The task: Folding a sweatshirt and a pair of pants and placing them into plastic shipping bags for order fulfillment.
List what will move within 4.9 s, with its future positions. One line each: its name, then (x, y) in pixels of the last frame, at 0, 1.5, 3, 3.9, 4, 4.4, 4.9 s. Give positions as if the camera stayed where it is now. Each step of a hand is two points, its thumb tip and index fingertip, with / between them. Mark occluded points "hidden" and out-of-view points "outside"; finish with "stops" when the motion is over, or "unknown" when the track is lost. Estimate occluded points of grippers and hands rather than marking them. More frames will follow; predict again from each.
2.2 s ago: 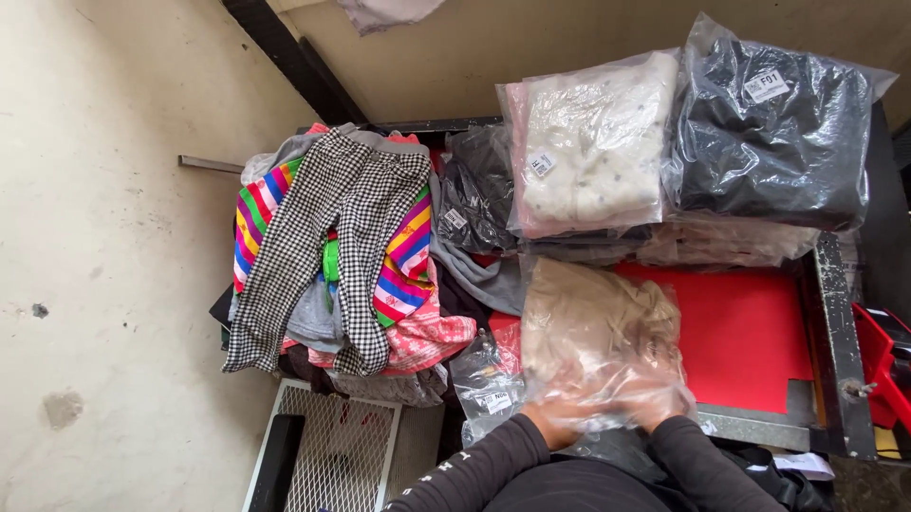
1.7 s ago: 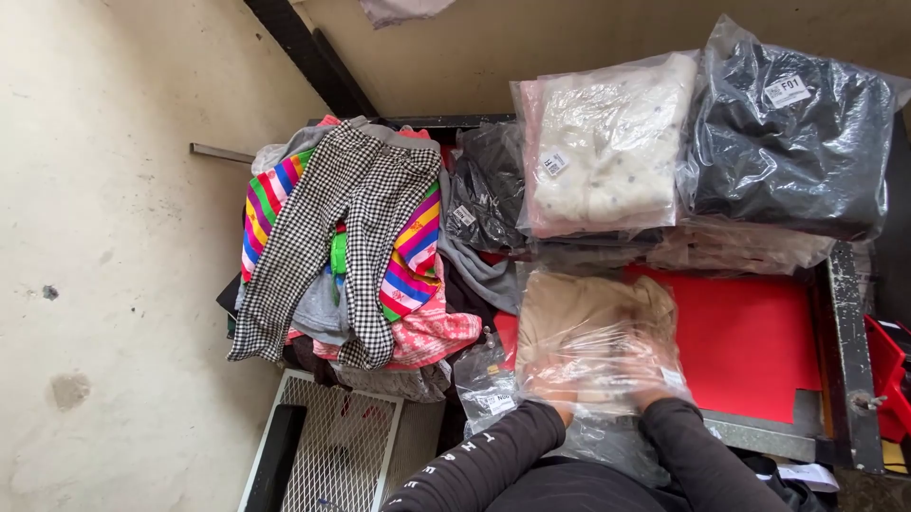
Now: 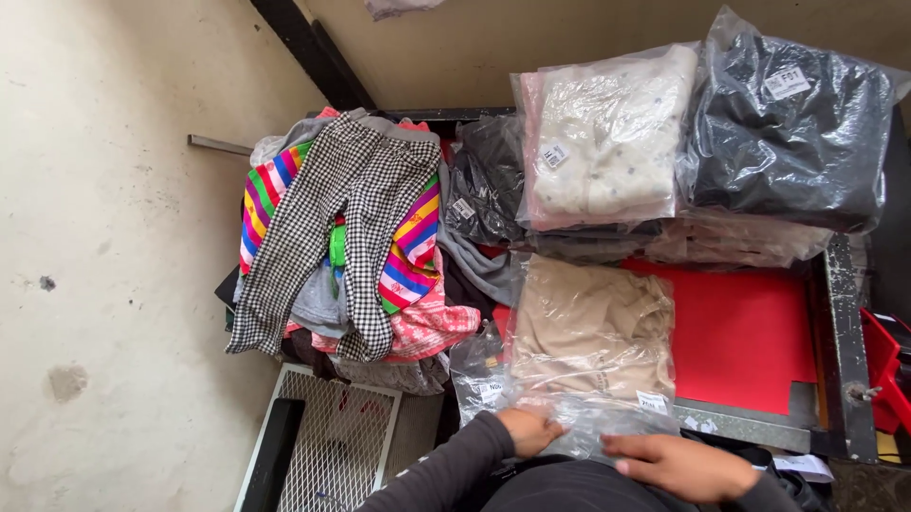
beige sweatshirt in clear plastic bag: (594, 334) (607, 319) (600, 336) (602, 334) (600, 336) (599, 331) (598, 327)
left hand: (566, 425)/(552, 426) (563, 418)/(560, 378) (524, 381)/(518, 391) (585, 382)/(580, 350) (586, 384)/(575, 344) (583, 349)/(576, 309) (581, 344)/(575, 307)
right hand: (617, 458)/(604, 443) (621, 390)/(632, 358) (681, 410)/(672, 412) (686, 358)/(686, 369) (683, 357)/(689, 360) (606, 344)/(616, 310) (605, 339)/(613, 313)

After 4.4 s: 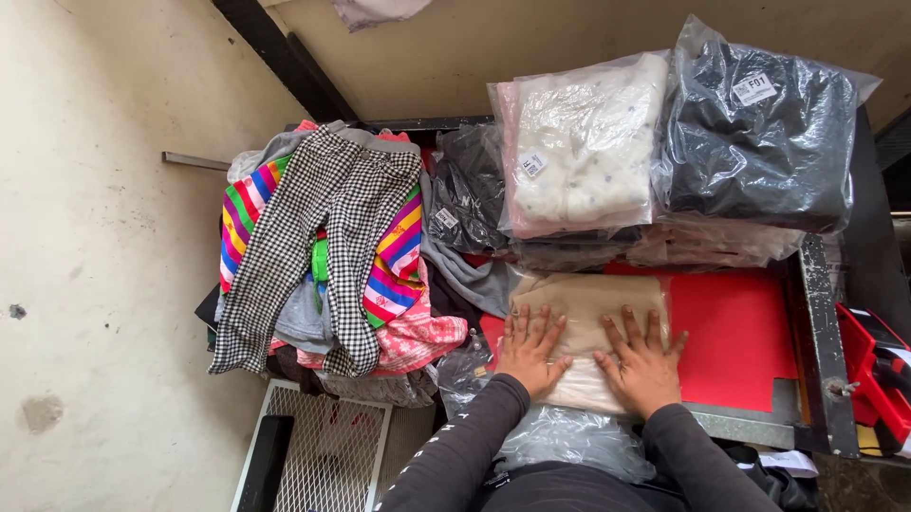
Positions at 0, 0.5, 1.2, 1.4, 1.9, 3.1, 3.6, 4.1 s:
beige sweatshirt in clear plastic bag: (588, 338) (587, 334) (589, 333) (589, 334) (642, 346) (641, 339) (638, 346) (646, 356)
left hand: (573, 357)/(565, 316) (571, 352)/(563, 314) (570, 349)/(562, 315) (570, 349)/(563, 314) (540, 341)/(534, 312) (589, 337)/(561, 293) (574, 350)/(530, 311) (609, 337)/(581, 321)
right hand: (595, 351)/(604, 316) (594, 346)/(601, 319) (596, 349)/(603, 316) (608, 352)/(620, 314) (675, 362)/(691, 344) (674, 364)/(713, 367) (717, 346)/(773, 339) (683, 366)/(706, 365)

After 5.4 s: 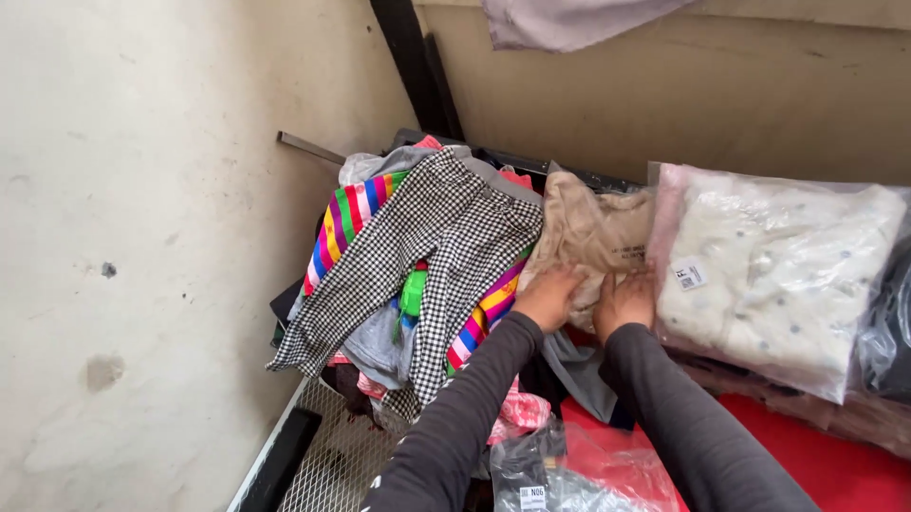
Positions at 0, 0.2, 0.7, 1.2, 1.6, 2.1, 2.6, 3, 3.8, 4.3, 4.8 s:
beige sweatshirt in clear plastic bag: (598, 242) (586, 263) stops
black and white checkered pants: (431, 242) (431, 243) (535, 396) outside (630, 508) (562, 484) (564, 453) (629, 446) (622, 441) (659, 468) (658, 461)
left hand: (573, 291)/(578, 271) (506, 272)/(494, 256) (638, 481)/(644, 477) (681, 476)/(676, 491) (658, 471)/(657, 445) (568, 437)/(582, 407) (454, 363)/(471, 351) (506, 360)/(485, 325) (565, 441)/(557, 400) (563, 435)/(549, 392) (473, 445)/(493, 432)
right hand: (604, 301)/(609, 276) (564, 363)/(563, 349) (701, 453)/(654, 420) outside outside outside outside (856, 511)/(893, 492) outside outside outside

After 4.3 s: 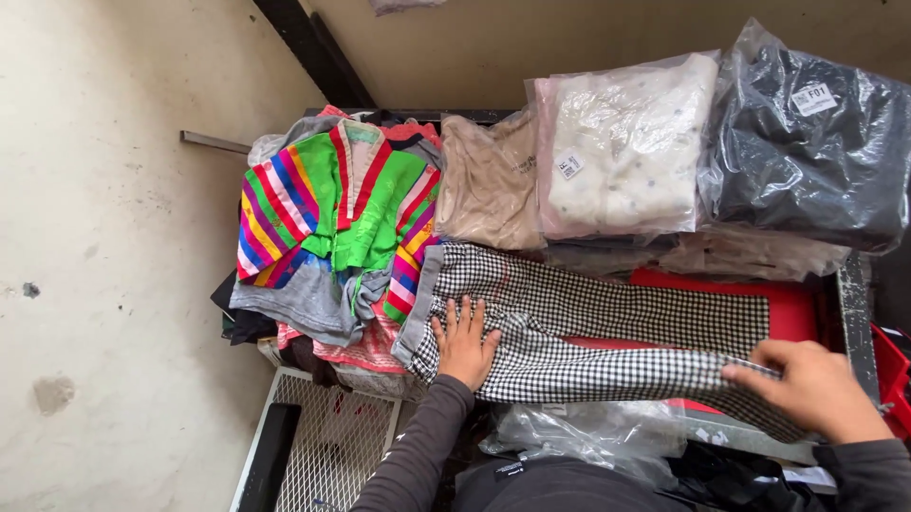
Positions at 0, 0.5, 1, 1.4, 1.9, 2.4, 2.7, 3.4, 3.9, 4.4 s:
black and white checkered pants: (576, 334) (583, 335) (591, 306) (593, 305) (589, 311) (611, 290) (606, 340) (602, 355) stops
left hand: (494, 332)/(478, 302) (417, 362)/(432, 346) (439, 249)/(409, 242) (423, 265)/(414, 270) (420, 270)/(404, 273) (413, 268)/(403, 270) (420, 293)/(409, 286) (516, 369)/(512, 362) (505, 350)/(503, 323) (436, 312)/(420, 303)
right hand: (721, 379)/(753, 392) (716, 403)/(706, 388) (752, 327)/(776, 304) (756, 329)/(767, 330) (747, 332)/(763, 331) (784, 297)/(797, 298) (777, 340)/(820, 335) (620, 379)/(622, 370) (614, 371)/(613, 341) (691, 354)/(687, 343)

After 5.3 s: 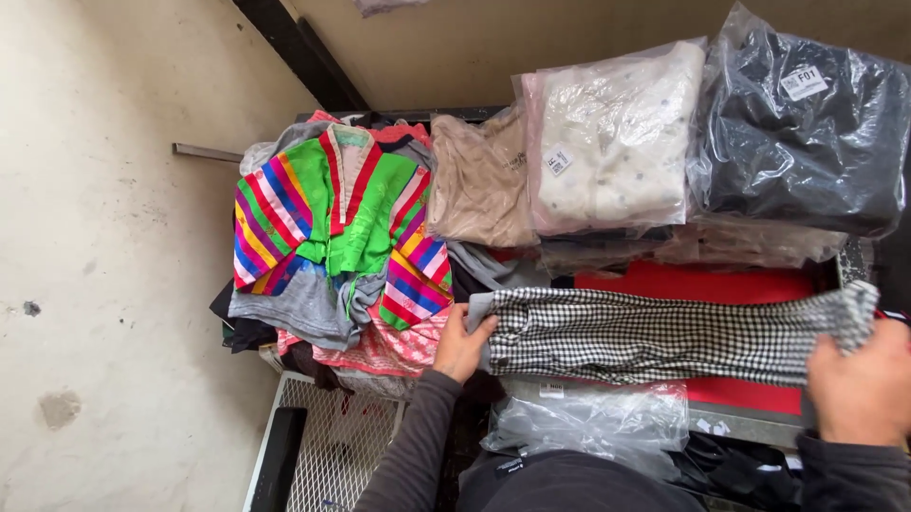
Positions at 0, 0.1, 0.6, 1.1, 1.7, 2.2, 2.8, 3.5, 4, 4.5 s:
black and white checkered pants: (655, 338) (632, 344) (637, 349) (648, 351) (659, 337) (628, 340) (728, 349) (728, 349) (728, 349) (737, 358)
clear plastic bag with label: (591, 417) (591, 417) (591, 417) (591, 417) (591, 417) (577, 399) (586, 383) (605, 334) (588, 354) (567, 334)
left hand: (492, 320)/(479, 313) (498, 317)/(483, 314) (598, 314)/(601, 298) (610, 334)/(598, 317) (624, 345)/(604, 349) (519, 344)/(526, 322) (570, 327)/(555, 285) (524, 318)/(520, 324) (552, 323)/(548, 312) (587, 365)/(588, 358)
right hand: (815, 340)/(850, 339) (729, 339)/(761, 330) (761, 343)/(743, 343) (659, 348)/(693, 293) (682, 292)/(733, 295) (617, 359)/(680, 314) (602, 328)/(594, 317) (689, 350)/(679, 342) (739, 342)/(767, 333) (711, 361)/(770, 344)

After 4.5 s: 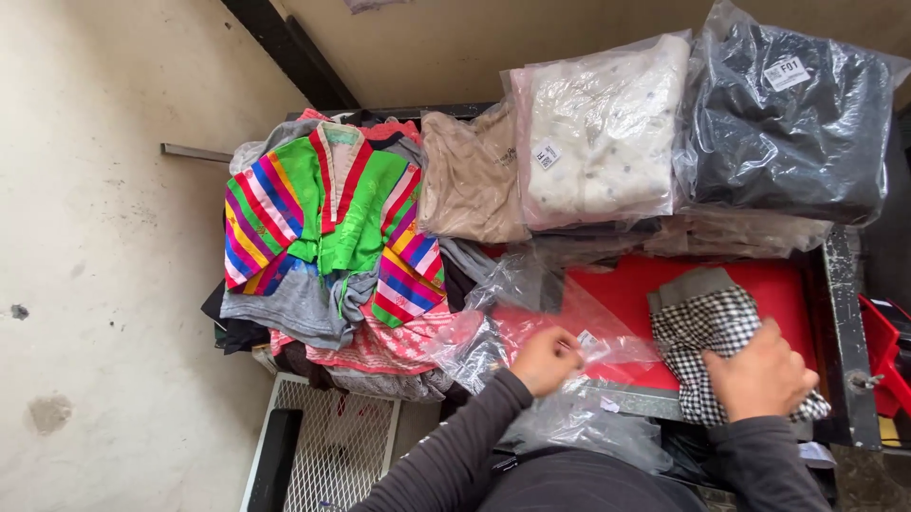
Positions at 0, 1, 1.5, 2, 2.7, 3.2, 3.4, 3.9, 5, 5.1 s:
black and white checkered pants: (719, 346) (616, 362) (628, 348) (642, 348) (645, 339) (604, 331) (607, 329) (601, 325) stops
clear plastic bag with label: (548, 324) (559, 314) (584, 307) (633, 312) (646, 334) (610, 322) (609, 325) (599, 328) (596, 335) (596, 335)
left hand: (576, 357)/(578, 350) (555, 358)/(565, 297) (582, 376)/(580, 330) (599, 392)/(580, 370) (573, 404)/(579, 397) (574, 386)/(543, 331) (545, 378)/(544, 333) (525, 370)/(528, 334) (513, 365)/(530, 342) (516, 369)/(549, 335)
right hand: (698, 351)/(755, 333) (615, 399)/(630, 338) (616, 356)/(667, 335) (671, 361)/(688, 348) (668, 357)/(692, 359) (622, 386)/(632, 355) (611, 377)/(622, 342) (623, 418)/(609, 394) (636, 377)/(643, 346) (622, 382)/(643, 341)

